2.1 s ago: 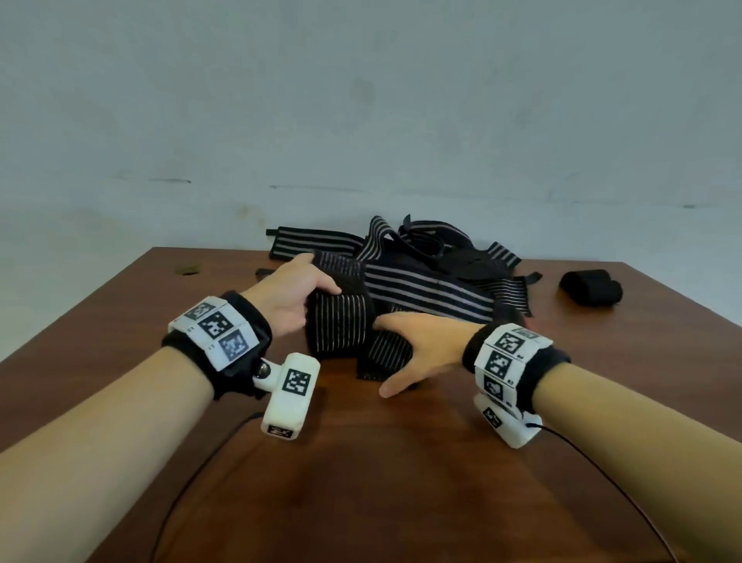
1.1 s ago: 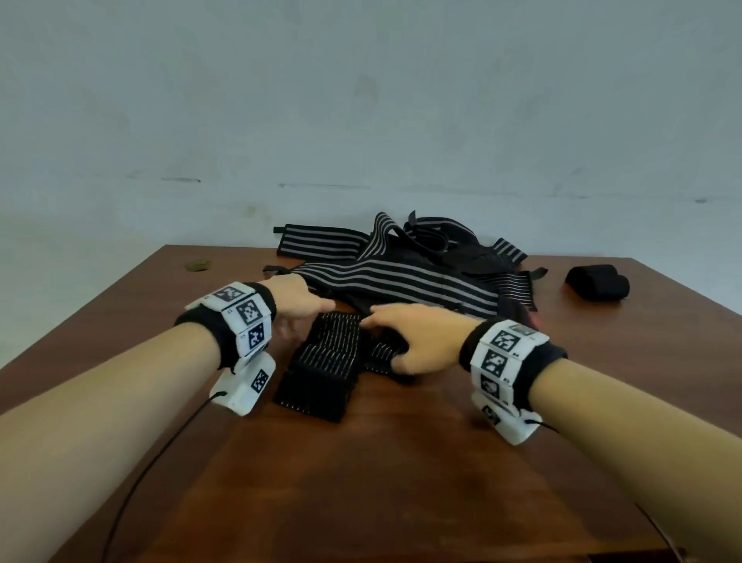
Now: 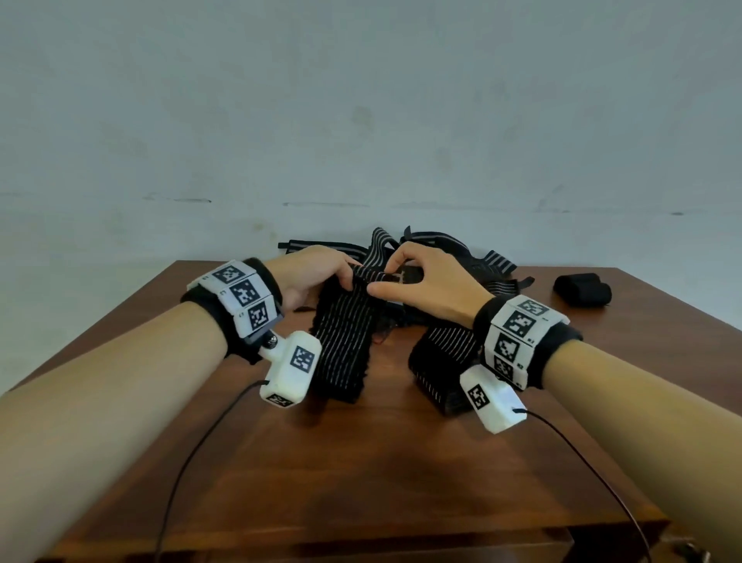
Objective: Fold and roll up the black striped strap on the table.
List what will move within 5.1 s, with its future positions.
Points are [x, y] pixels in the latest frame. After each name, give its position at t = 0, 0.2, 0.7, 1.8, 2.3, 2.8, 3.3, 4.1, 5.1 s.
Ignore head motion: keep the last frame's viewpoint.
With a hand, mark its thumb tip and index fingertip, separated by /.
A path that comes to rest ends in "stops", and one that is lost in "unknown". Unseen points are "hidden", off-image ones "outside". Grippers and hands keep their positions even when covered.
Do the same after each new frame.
black strap with thin white stripes: [345, 325] [358, 325] [372, 330] [395, 274] [394, 272] [401, 300] [426, 296] [393, 333] [399, 342]
left hand: [342, 289]/[372, 283] [359, 281]/[377, 279] [358, 277]/[379, 271] [391, 228]/[401, 233] [358, 243]/[374, 231] [388, 278]/[384, 242] [354, 229]/[365, 237] [393, 205]/[396, 201] [363, 230]/[392, 234]
right hand: [369, 284]/[390, 278] [380, 288]/[390, 285] [380, 291]/[384, 292] [419, 243]/[409, 231] [436, 233]/[444, 185] [417, 273]/[425, 252] [438, 248]/[456, 223] [406, 239]/[417, 235] [401, 234]/[413, 224]

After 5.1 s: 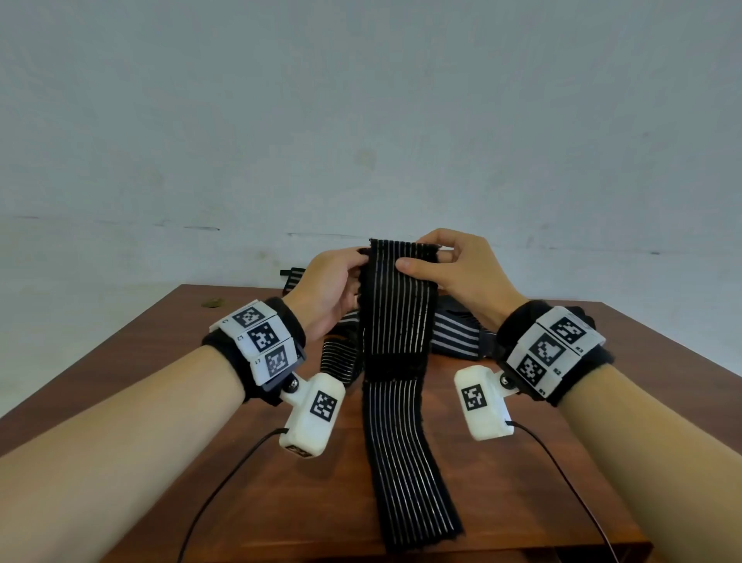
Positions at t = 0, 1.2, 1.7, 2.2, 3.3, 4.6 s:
black strap with thin white stripes: [395, 364] [409, 317] [391, 336] [396, 355] [370, 402] [376, 396]
left hand: [365, 261]/[391, 266] [383, 178]/[394, 180] [345, 219]/[352, 222] [354, 265]/[365, 251] [355, 313]/[365, 319] [354, 309]/[361, 313]
right hand: [400, 266]/[410, 257] [397, 248]/[389, 252] [386, 311]/[374, 315] [368, 364]/[382, 373] [381, 322]/[379, 325] [382, 320]/[377, 318]

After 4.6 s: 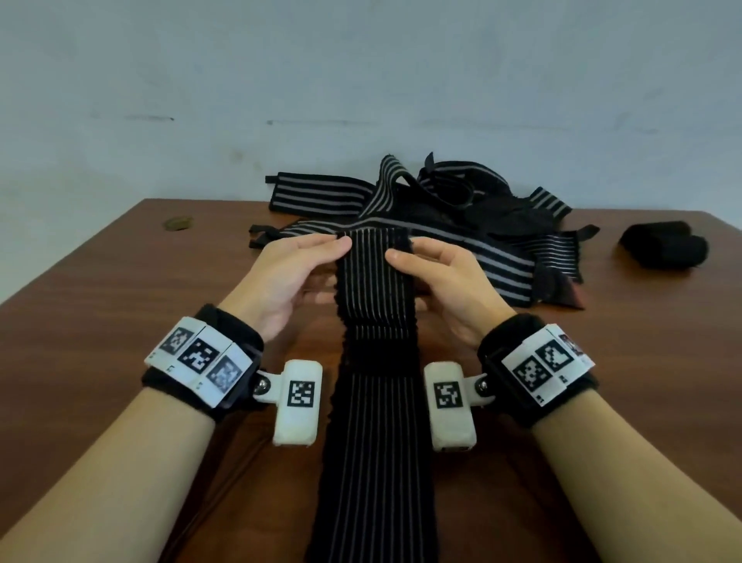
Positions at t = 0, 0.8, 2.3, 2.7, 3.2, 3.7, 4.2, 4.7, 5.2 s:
left hand: [348, 239]/[361, 244] [350, 230]/[364, 243] [353, 251]/[363, 248] [355, 255]/[366, 250] [356, 245]/[369, 257] [365, 265]/[374, 269] [360, 266]/[370, 253] [357, 292]/[379, 275] [364, 251]/[379, 269]
right hand: [391, 255]/[384, 251] [401, 250]/[384, 245] [388, 270]/[383, 245] [398, 259]/[387, 245] [393, 273]/[386, 252] [396, 276]/[390, 254] [392, 264]/[384, 258] [397, 264]/[394, 241] [394, 280]/[387, 255]

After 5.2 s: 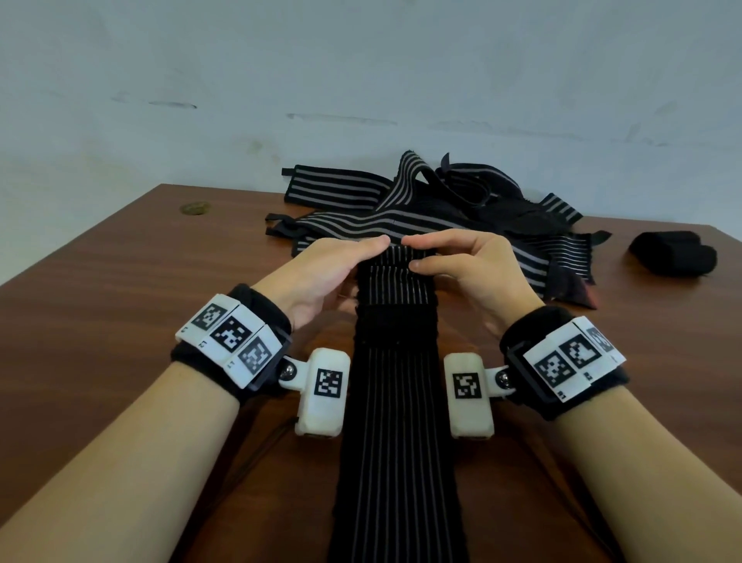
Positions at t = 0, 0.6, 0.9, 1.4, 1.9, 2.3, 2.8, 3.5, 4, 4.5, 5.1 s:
black strap with thin white stripes: [397, 358] [396, 356] [396, 354] [395, 353] [395, 346] [392, 342] [389, 344] [386, 339] [404, 335] [401, 322] [393, 280]
left hand: [387, 237]/[400, 257] [391, 284]/[399, 255] [383, 297]/[402, 254] [392, 249]/[402, 254] [404, 252]/[405, 258] [400, 272]/[395, 241] [392, 203]/[408, 230] [379, 229]/[389, 226] [386, 234]/[409, 229] [390, 235]/[406, 211] [364, 213]/[363, 190]
right hand: [414, 268]/[409, 243] [409, 264]/[413, 240] [409, 270]/[414, 244] [410, 276]/[408, 246] [419, 246]/[416, 230] [425, 240]/[428, 215] [421, 252]/[421, 227] [423, 236]/[413, 228] [424, 258]/[423, 231] [425, 233]/[414, 225] [401, 265]/[390, 273]

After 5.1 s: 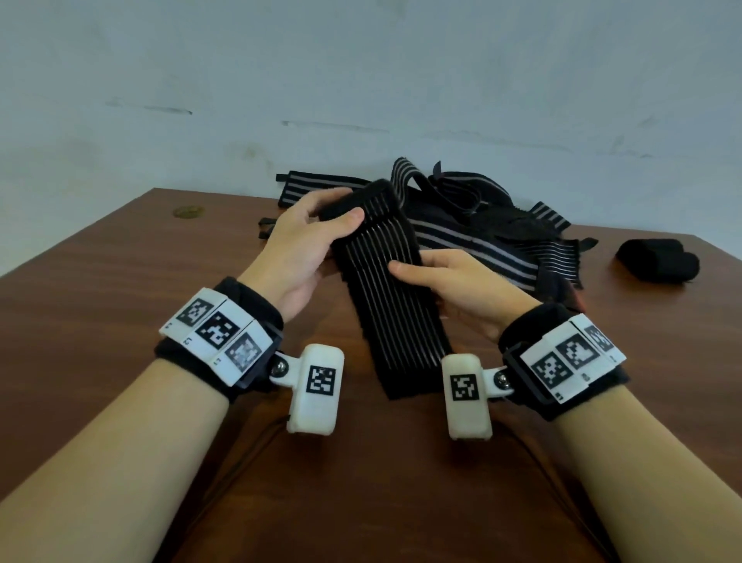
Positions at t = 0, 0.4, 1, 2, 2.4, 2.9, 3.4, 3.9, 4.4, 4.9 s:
black strap with thin white stripes: [385, 281] [388, 268] [370, 262] [397, 293] [399, 292] [389, 293] [389, 284] [379, 261] [383, 263] [383, 252]
left hand: [357, 214]/[356, 193] [344, 207]/[344, 180] [345, 211]/[351, 179] [402, 254]/[395, 229] [369, 260]/[395, 232] [381, 221]/[394, 222] [381, 206]/[398, 230] [383, 238]/[378, 226] [382, 230]/[386, 218] [378, 226]/[389, 236]
right hand: [393, 266]/[382, 275] [394, 298]/[384, 277] [378, 297]/[374, 282] [413, 234]/[407, 217] [414, 233]/[409, 213] [407, 245]/[404, 216] [406, 245]/[409, 210] [405, 239]/[398, 221] [406, 226]/[393, 228] [396, 266]/[392, 224]

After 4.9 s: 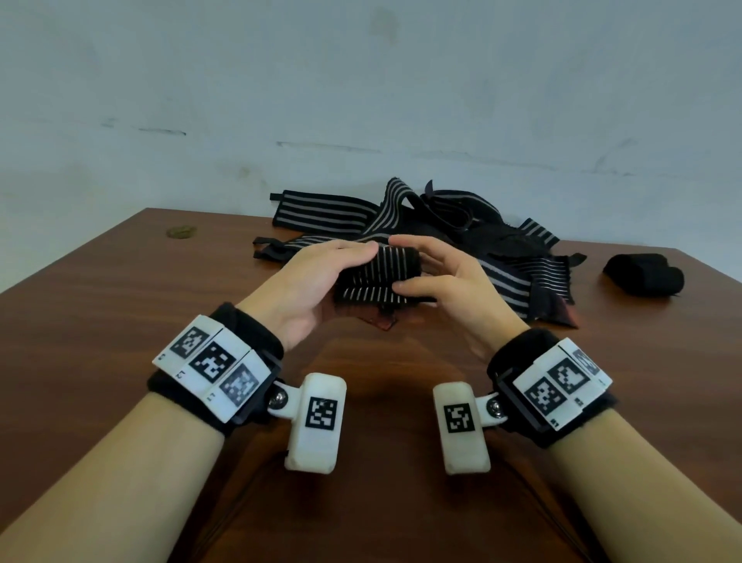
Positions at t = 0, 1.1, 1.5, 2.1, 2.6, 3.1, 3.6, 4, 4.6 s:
black strap with thin white stripes: [380, 273] [378, 275] [391, 267] [606, 248] [684, 299] [694, 297] [694, 297] hidden hidden
black strap with thin white stripes: [511, 245] [511, 245] [511, 245] [511, 245] [511, 245] [511, 245] [492, 234] [486, 171] [520, 75]
left hand: [375, 247]/[386, 256] [369, 265]/[374, 266] [378, 259]/[385, 263] [595, 236]/[580, 244] [681, 248]/[657, 293] [520, 185]/[528, 229] [462, 187]/[459, 207] [502, 195]/[473, 172] [395, 190]/[392, 229]
right hand: [393, 286]/[388, 244] [392, 273]/[380, 268] [404, 260]/[399, 258] [629, 241]/[616, 246] [700, 300]/[707, 303] [529, 259]/[535, 246] [520, 232]/[510, 234] [529, 141]/[517, 144] [607, 95]/[594, 72]

